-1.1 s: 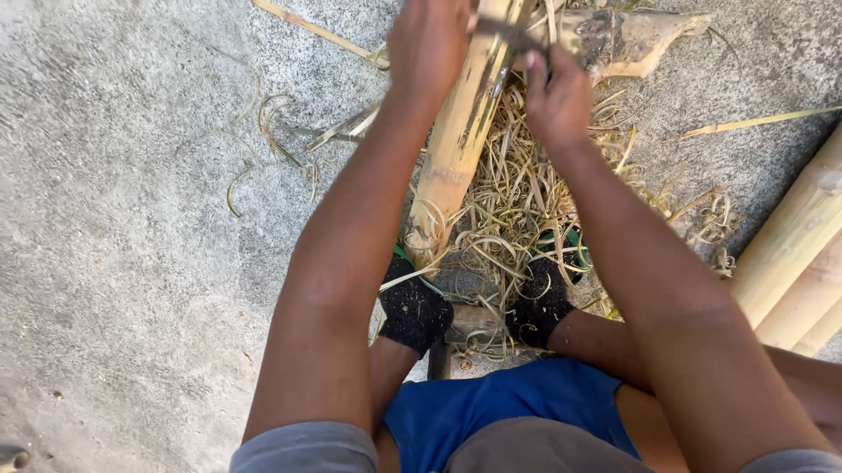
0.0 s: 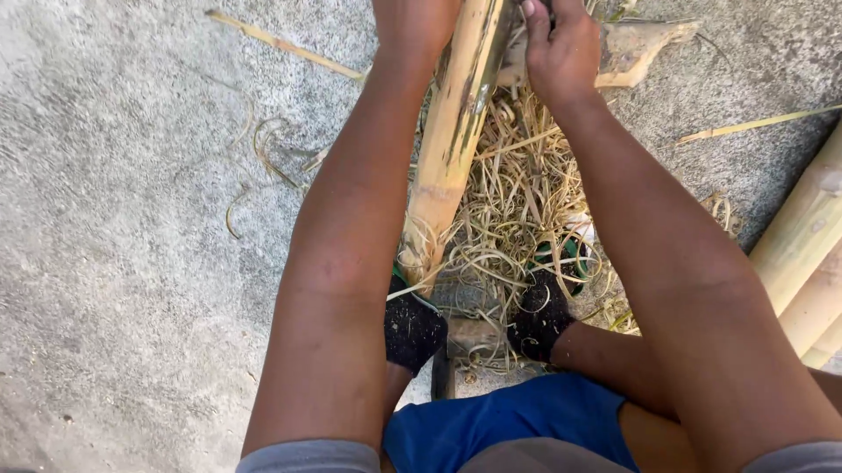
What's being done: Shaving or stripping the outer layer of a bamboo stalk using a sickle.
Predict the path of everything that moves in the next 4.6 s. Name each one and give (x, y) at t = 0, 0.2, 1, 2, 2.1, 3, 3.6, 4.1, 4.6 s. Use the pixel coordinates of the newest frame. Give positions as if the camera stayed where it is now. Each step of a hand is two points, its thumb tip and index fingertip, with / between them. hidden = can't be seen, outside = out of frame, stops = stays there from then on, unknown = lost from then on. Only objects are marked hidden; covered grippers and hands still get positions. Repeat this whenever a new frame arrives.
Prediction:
dark metal sickle: (502, 40) (502, 36) (492, 58) hidden hidden outside (450, 155) (477, 62) (504, 23)
right hand: (527, 1)/outside (525, 54)/(524, 60) (523, 72)/(528, 87) (534, 8)/(539, 13) (533, 21)/(536, 26) (514, 11)/(523, 23) (478, 162)/(478, 163) (508, 76)/(511, 88) (525, 24)/(523, 34)

